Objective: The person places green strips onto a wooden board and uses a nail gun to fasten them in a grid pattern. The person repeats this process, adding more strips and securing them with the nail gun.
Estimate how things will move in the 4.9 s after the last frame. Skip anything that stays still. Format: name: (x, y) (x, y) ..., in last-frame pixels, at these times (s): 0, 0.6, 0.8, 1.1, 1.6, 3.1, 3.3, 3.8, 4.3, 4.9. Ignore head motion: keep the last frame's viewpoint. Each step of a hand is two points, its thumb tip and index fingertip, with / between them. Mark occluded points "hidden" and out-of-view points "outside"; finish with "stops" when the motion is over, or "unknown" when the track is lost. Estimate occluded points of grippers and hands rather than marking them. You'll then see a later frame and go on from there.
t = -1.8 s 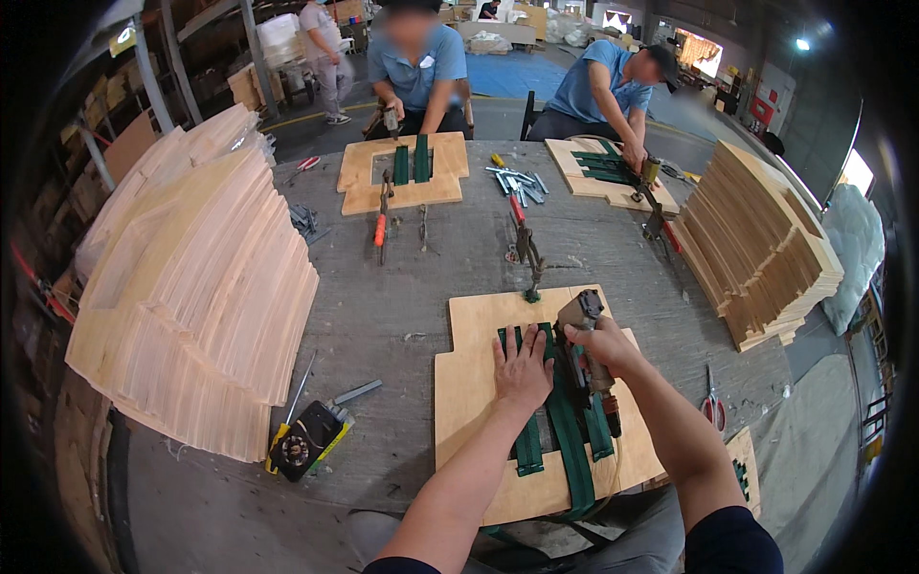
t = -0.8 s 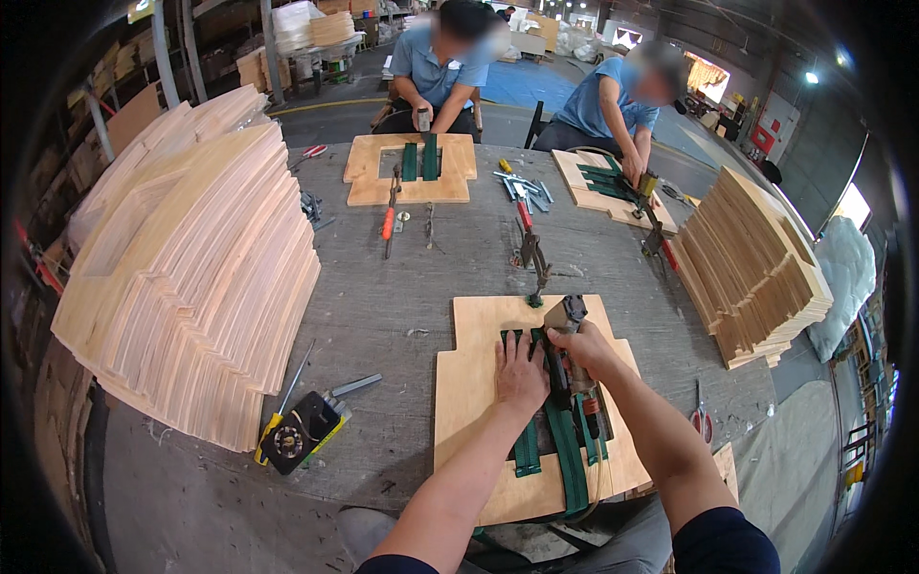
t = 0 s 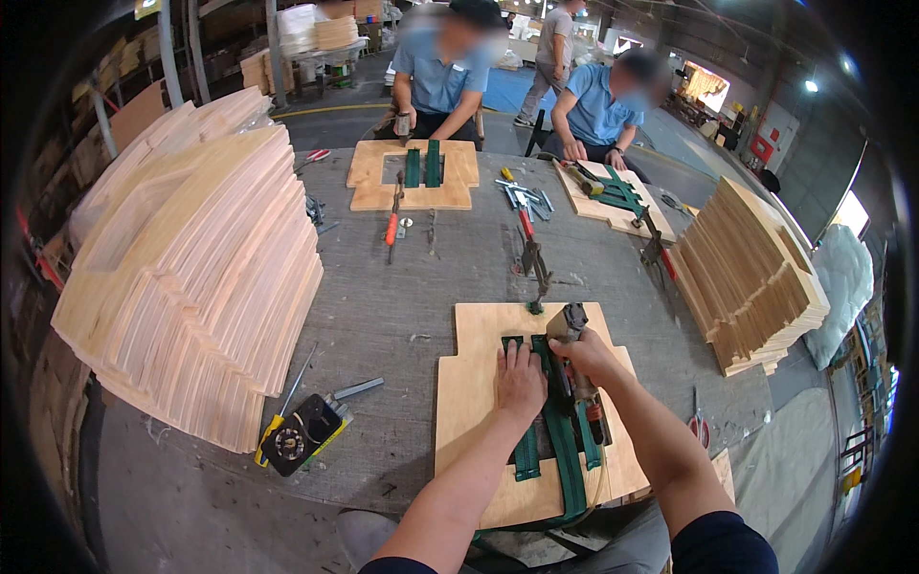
grey pneumatic nail gun: (574, 356) (614, 369) (652, 400) (622, 423) (662, 413) (673, 404) stops
long green webbing strip: (566, 453) (566, 453) (566, 453) (566, 453) (566, 453) (560, 480) (558, 480) (559, 497) (560, 507) (565, 514)
left hand: (541, 368)/(530, 350) (537, 367)/(524, 348) (542, 370)/(529, 353) (531, 375)/(525, 360) (505, 474)/(499, 464) (531, 532)/(530, 508) (534, 513)/(558, 476) (537, 504)/(571, 467) (538, 503)/(570, 471) (540, 503)/(571, 476)
right hand: (546, 339)/(550, 340) (612, 335)/(609, 345) (658, 364)/(647, 375) (642, 399)/(621, 405) (674, 376)/(662, 387) (550, 461)/(538, 473) (548, 486)/(538, 500) (547, 512)/(537, 527) (553, 525)/(541, 537) (559, 531)/(548, 546)

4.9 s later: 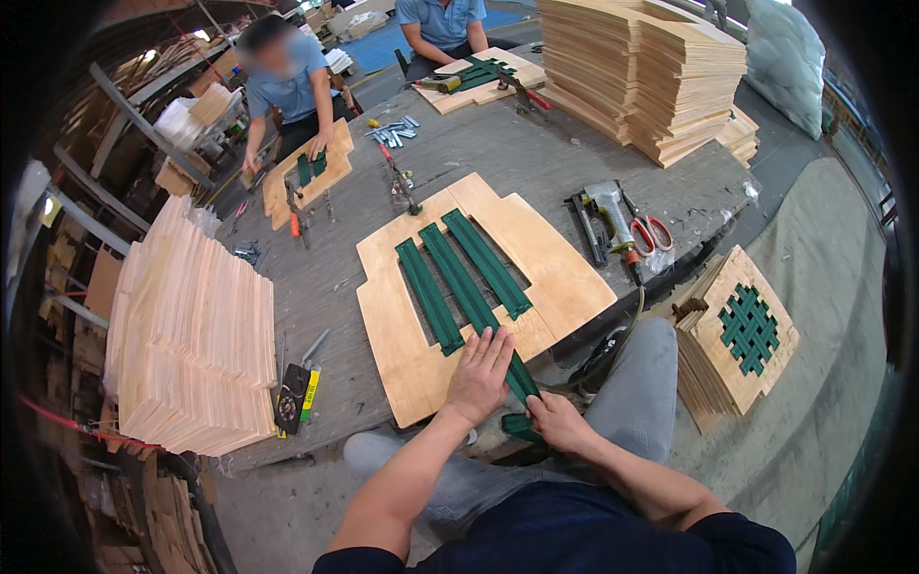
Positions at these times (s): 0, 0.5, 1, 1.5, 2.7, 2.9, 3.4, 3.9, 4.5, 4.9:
grey pneumatic nail gun: (606, 221) (606, 221) (606, 221) (606, 221) (606, 221) (606, 221) (613, 220) (539, 336) (535, 348) (530, 353)
long green webbing strip: (518, 376) (518, 378) (526, 386) (516, 344) (511, 364) (515, 365) (522, 357) (539, 352) (545, 354) (533, 335)
left hand: (498, 375)/(509, 335) (500, 373)/(511, 337) (505, 377)/(516, 344) (520, 396)/(531, 362) (523, 372)/(520, 369) (525, 374)/(522, 371) (531, 371)/(521, 362) (540, 371)/(533, 358) stops
right hand: (528, 397)/(530, 416) (530, 399)/(532, 417) (533, 407)/(540, 420) (526, 398)/(531, 394) (546, 398)/(547, 398) (596, 250)/(601, 249) (597, 207)/(608, 194) (517, 329)/(528, 326) (510, 346)/(523, 344) (501, 361)/(513, 346)

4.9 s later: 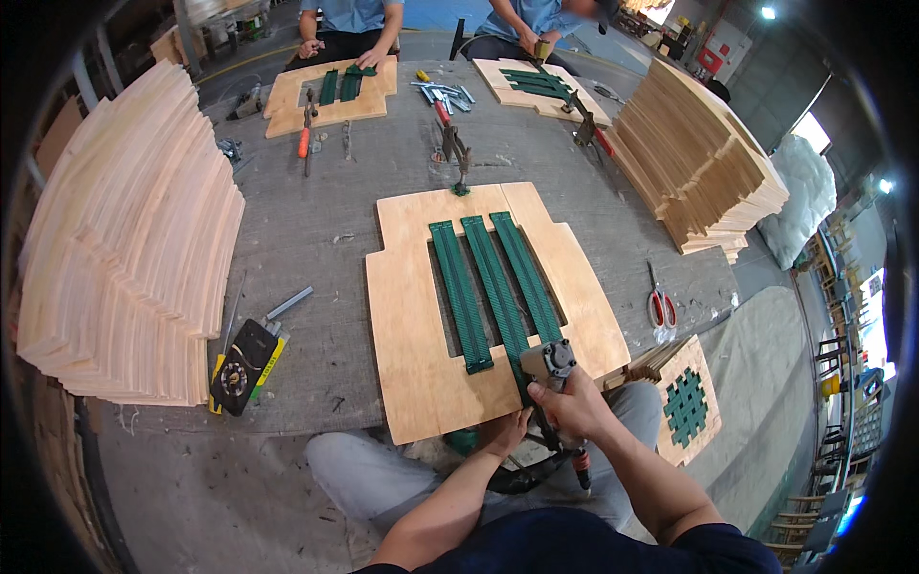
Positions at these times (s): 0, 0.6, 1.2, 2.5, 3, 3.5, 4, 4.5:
grey pneumatic nail gun: (554, 387) (600, 388) (609, 393) (555, 382) (632, 359) (626, 297) stops
red-handled scissors: (659, 301) (659, 301) (659, 301) (659, 301) (659, 301) (659, 301) (648, 296) (610, 317)
long green webbing strip: (517, 359) (517, 372) (488, 361) (494, 372) (511, 360) (511, 368) (504, 366) (485, 376)
left hand: (531, 405)/(524, 384) (530, 394)/(523, 389) (499, 300)/(512, 314) (504, 296)/(515, 307) (511, 328)/(510, 343) (513, 373)/(497, 383) (509, 366)/(494, 374) (479, 310)/(492, 321)
right hand: (530, 390)/(537, 376) (568, 369)/(575, 365) (566, 377)/(571, 368) (525, 382)/(532, 361) (603, 326)/(600, 331) (598, 270)/(607, 287) (643, 302)/(653, 288) (606, 341)/(609, 309)

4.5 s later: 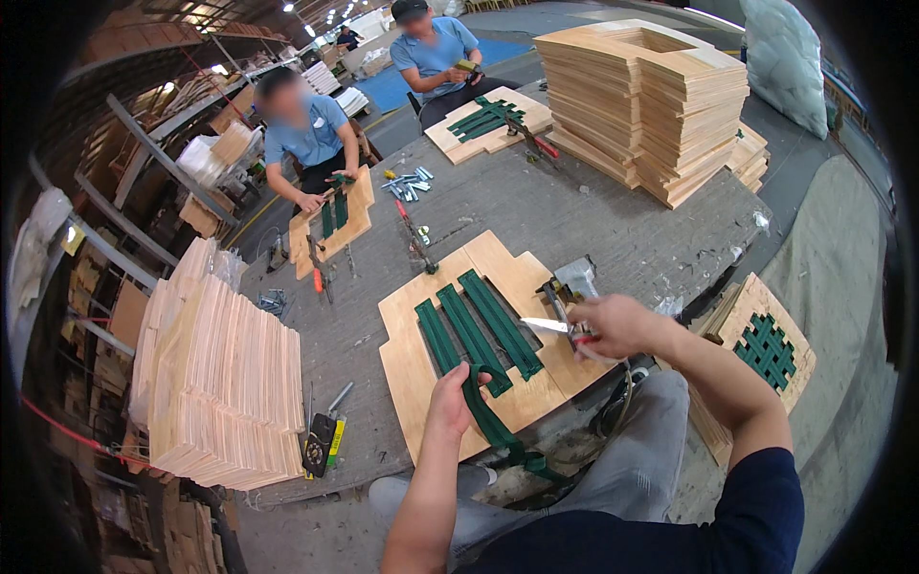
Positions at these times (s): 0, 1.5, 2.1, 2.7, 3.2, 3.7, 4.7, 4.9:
grey pneumatic nail gun: (573, 296) (573, 296) (573, 296) (625, 265) (619, 269) stops
red-handled scissors: (569, 330) (524, 363) (658, 271) stops
long green webbing strip: (482, 412) (485, 415) (518, 486) (482, 475) (438, 434) (418, 424) (433, 439) (489, 426)
red-handled toggle clamp: (416, 237) (416, 237) (416, 237) (416, 237) (416, 237) (445, 236) (401, 204) (401, 204)
left hand: (461, 362)/(477, 367) (473, 382)/(487, 385) (498, 460)/(516, 463) (455, 433)/(471, 433) (437, 337)/(433, 338) (441, 347)/(433, 336) (431, 334)/(425, 327) (496, 393)/(500, 388)
right hand: (578, 351)/(577, 319) (541, 373)/(537, 354) (611, 291)/(622, 287) (629, 260)/(641, 250) (445, 207)/(452, 205) (402, 209)/(411, 203) (589, 345)/(594, 330) (602, 365)/(611, 343)

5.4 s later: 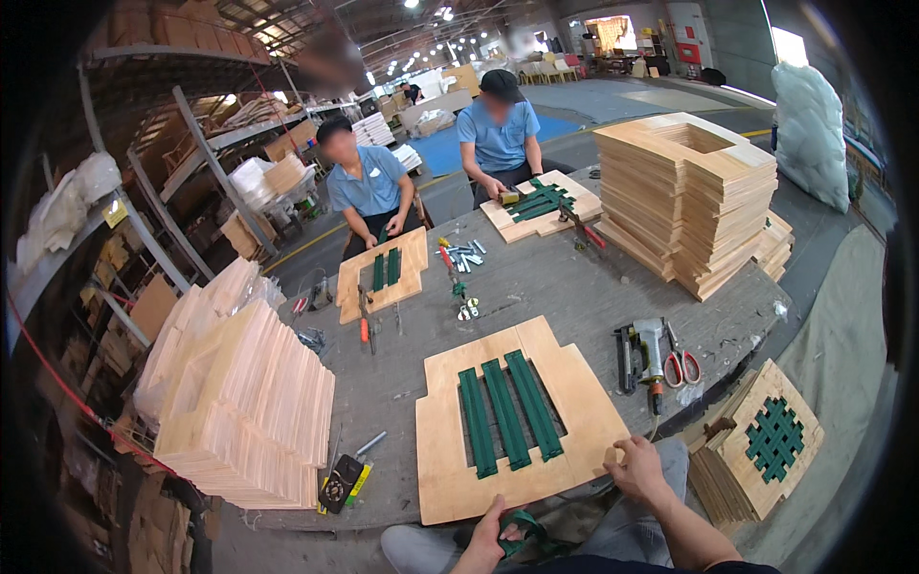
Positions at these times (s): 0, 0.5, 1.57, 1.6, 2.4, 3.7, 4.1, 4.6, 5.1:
long green webbing strip: (518, 534) (478, 536) (479, 553) (481, 552) (488, 538) hidden (427, 475) (444, 509) (467, 530)
red-handled toggle clamp: (455, 281) (455, 281) (455, 281) (455, 281) (455, 281) (472, 308) (480, 315) (468, 306) (468, 306)
left hand: (498, 496)/(519, 501) (452, 506)/(468, 513) (477, 531)/(449, 502) (478, 530)/(450, 501) (482, 521)/(444, 496) (473, 443)/(476, 426) (474, 445)/(475, 426) (471, 427)/(472, 418) (451, 500)/(435, 489)
right hand: (607, 466)/(618, 445) (617, 392)/(585, 408) (536, 493)/(532, 500) (536, 492)/(532, 500) (541, 482)/(541, 493) (431, 271)/(449, 254) (436, 282)/(456, 270) (587, 399)/(584, 392) (580, 413)/(584, 398)

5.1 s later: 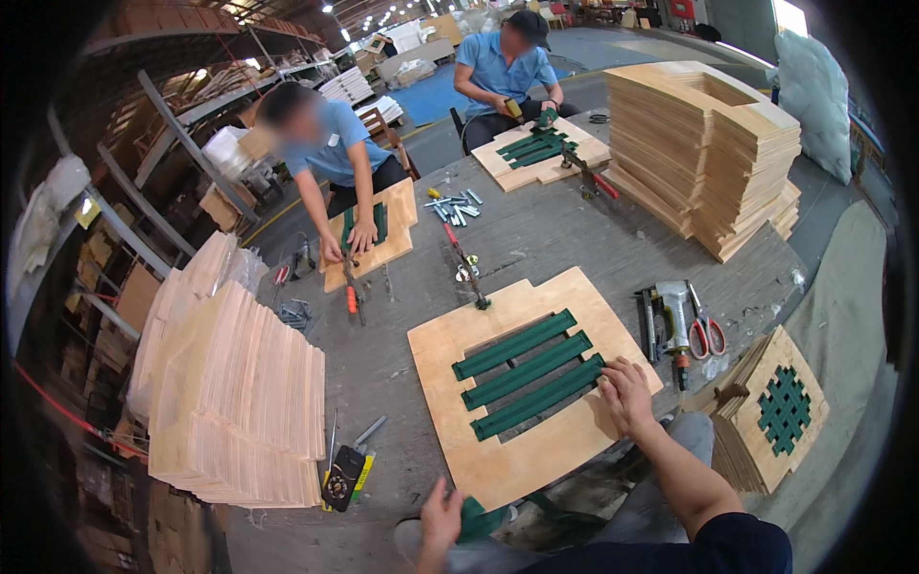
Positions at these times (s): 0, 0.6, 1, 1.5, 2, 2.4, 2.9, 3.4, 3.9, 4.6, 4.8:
long green webbing strip: (481, 519) (506, 537) (515, 541) (506, 495) (506, 501) (544, 466) (550, 457) (515, 423) (510, 404) (517, 419) (516, 423)
left hand: (462, 490)/(443, 477) (499, 509)/(461, 493) (502, 512)/(476, 491) (472, 477)/(439, 453) (453, 485)/(417, 454) (499, 436)/(498, 421) (511, 406)/(504, 403) (520, 407)/(514, 409) (501, 392)/(501, 394) (479, 371)/(473, 364) (478, 368)/(473, 365)
right hand: (597, 388)/(600, 370) (590, 374)/(598, 351) (594, 396)/(592, 384) (522, 512)/(516, 517) (541, 520)/(541, 523) (574, 494)/(573, 493) (579, 501)/(588, 477) (527, 410)/(509, 422) (532, 385)/(494, 405) (526, 453)/(521, 453) (523, 456)/(519, 452)

